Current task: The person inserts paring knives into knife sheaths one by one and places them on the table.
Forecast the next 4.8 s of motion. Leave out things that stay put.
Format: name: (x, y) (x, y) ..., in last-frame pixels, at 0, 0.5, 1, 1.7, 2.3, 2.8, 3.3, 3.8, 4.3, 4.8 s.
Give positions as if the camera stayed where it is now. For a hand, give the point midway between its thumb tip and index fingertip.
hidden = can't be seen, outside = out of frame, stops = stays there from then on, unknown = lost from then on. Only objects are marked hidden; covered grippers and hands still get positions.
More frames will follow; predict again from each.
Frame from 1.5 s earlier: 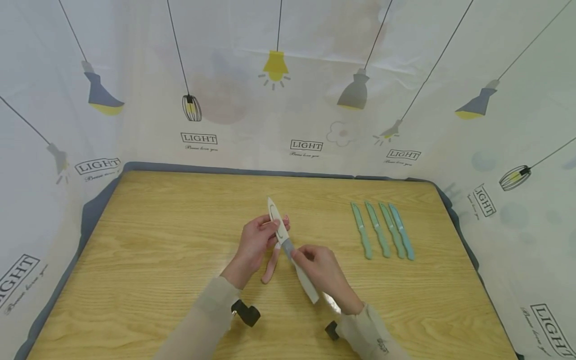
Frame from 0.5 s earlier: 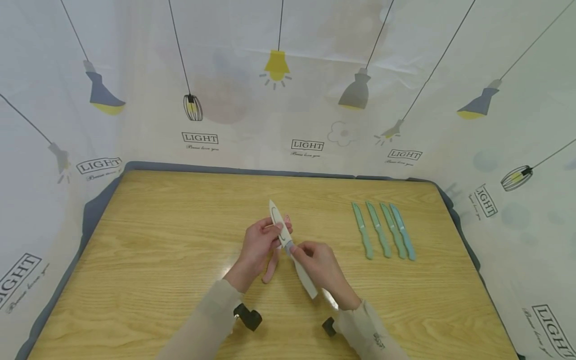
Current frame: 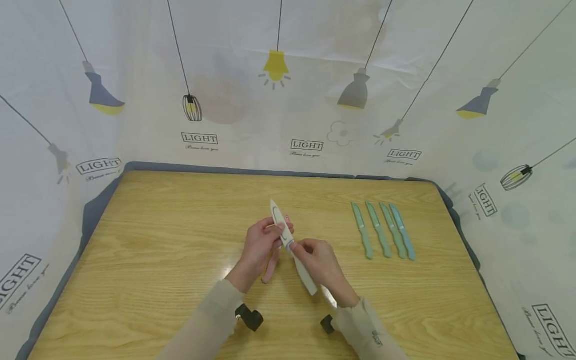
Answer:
cream-handled paring knife: (292, 254) (293, 252) (292, 248) (291, 248) (312, 244) (338, 235) (347, 235) stops
cream knife sheath: (281, 223) (282, 223) (280, 221) (282, 222) (303, 219) (331, 213) (340, 215) stops
left hand: (284, 220) (286, 220) (284, 217) (285, 217) (286, 218) (268, 218) (258, 220) (248, 220) stops
right hand: (292, 244) (292, 243) (292, 247) (292, 246) (311, 245) (336, 237) (345, 240) (343, 233) (294, 247) (276, 256)

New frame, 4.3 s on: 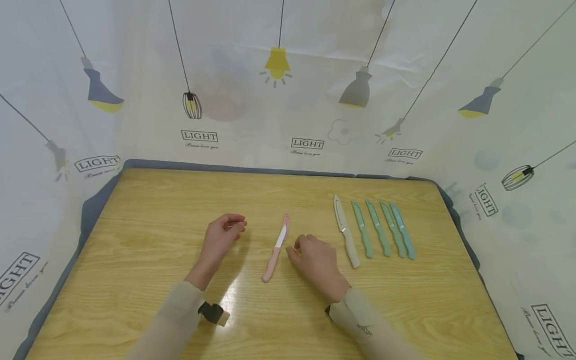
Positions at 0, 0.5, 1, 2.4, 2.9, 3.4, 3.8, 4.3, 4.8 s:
pink-handled paring knife: (276, 252) (276, 252) (282, 253) (303, 254) (303, 254) (302, 255) (302, 255) (300, 254) (304, 250)
pink knife sheath: (286, 223) (286, 223) (286, 223) hidden (286, 220) (267, 224) (254, 233) (253, 233) (260, 228)
left hand: (247, 219) (249, 222) (250, 221) (289, 224) (285, 223) (271, 218) (260, 225) (260, 224) (265, 218)
right hand: (295, 246) (276, 255) (286, 257) (315, 252) (312, 254) (303, 254) (302, 257) (301, 252) (302, 245)

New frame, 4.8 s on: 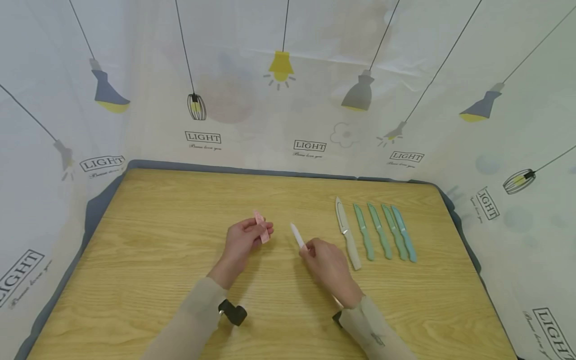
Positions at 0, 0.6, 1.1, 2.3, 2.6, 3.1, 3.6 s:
pink-handled paring knife: (305, 251) (296, 257) (292, 260) (291, 258) (291, 257) (290, 253) (289, 249)
pink knife sheath: (262, 228) (266, 223) (268, 222) (276, 224) stops
left hand: (267, 219) (271, 215) (273, 214) (280, 218) (281, 219) stops
right hand: (303, 246) (294, 253) (291, 256) (289, 255) (289, 253) (288, 249) (287, 246)

